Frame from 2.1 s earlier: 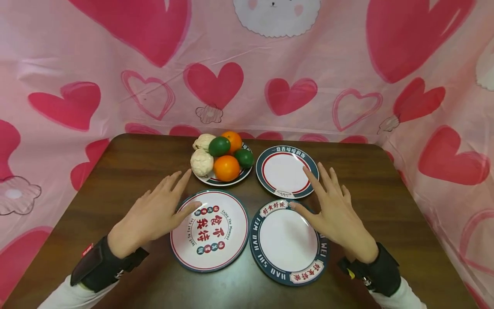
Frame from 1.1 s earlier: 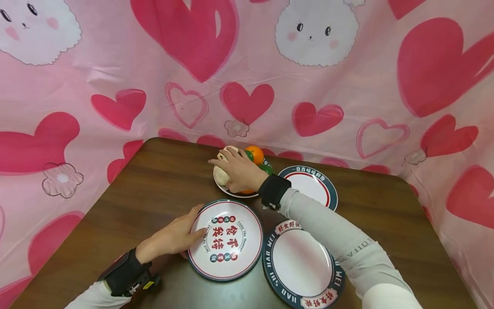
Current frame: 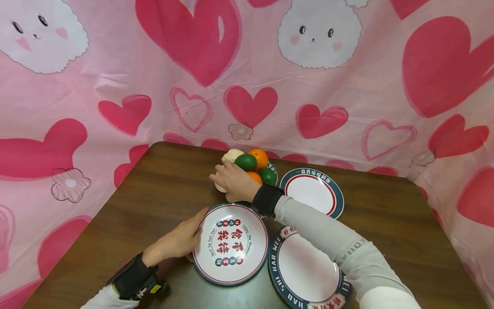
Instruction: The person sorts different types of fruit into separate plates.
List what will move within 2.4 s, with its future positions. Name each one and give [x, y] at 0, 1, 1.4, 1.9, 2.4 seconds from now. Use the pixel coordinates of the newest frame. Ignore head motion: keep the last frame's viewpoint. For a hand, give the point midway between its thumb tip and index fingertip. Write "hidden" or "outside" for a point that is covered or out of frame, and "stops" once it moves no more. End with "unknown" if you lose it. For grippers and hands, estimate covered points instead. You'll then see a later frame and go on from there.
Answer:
pale bumpy pear: [222, 184] [223, 243] stops
right hand: [215, 187] [212, 253] [205, 247] [211, 144] [218, 155]

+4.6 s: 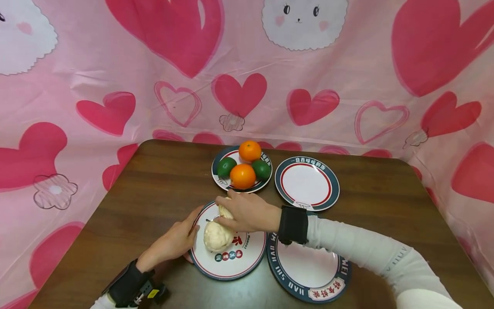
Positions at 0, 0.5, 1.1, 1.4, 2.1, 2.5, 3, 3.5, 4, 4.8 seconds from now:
large orange: [242, 177] [242, 177] [242, 177] [242, 177] [242, 177] [242, 177] [247, 176] [247, 176] [252, 173] [308, 233]
left hand: [200, 221] [199, 220] [199, 221] [199, 221] [224, 170] [252, 157] [251, 172] [250, 174] [256, 174] [317, 237]
right hand: [211, 214] [207, 215] [306, 193] [340, 223] [337, 236] stops

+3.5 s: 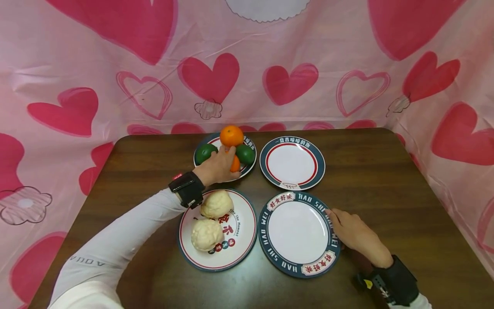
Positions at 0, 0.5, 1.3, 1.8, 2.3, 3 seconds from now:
large orange: [231, 165] [236, 161] [296, 215] [297, 235] [296, 234] [295, 243]
left hand: [234, 162] [239, 161] [305, 219] [307, 241] [310, 233] [250, 126]

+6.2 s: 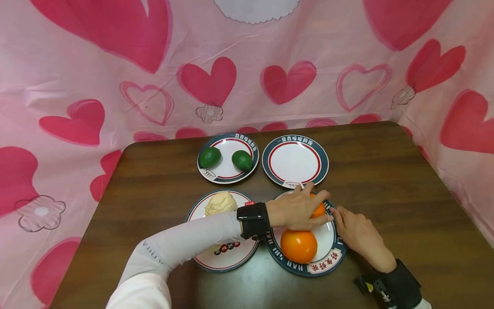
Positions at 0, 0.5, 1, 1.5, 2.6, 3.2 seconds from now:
green lime: [242, 160] [242, 160] [242, 160] [242, 160] [248, 160] [287, 153]
left hand: [329, 209] [308, 197] [263, 174] [251, 153] [254, 162] [292, 153]
right hand: [333, 220] [332, 185] [320, 162] stops

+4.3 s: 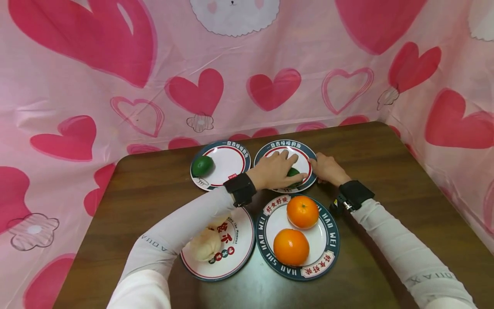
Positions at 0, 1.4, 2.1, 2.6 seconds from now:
green lime: [203, 167] [208, 166] [222, 155] [267, 145]
left hand: [298, 167] [211, 164] [229, 157] [271, 149]

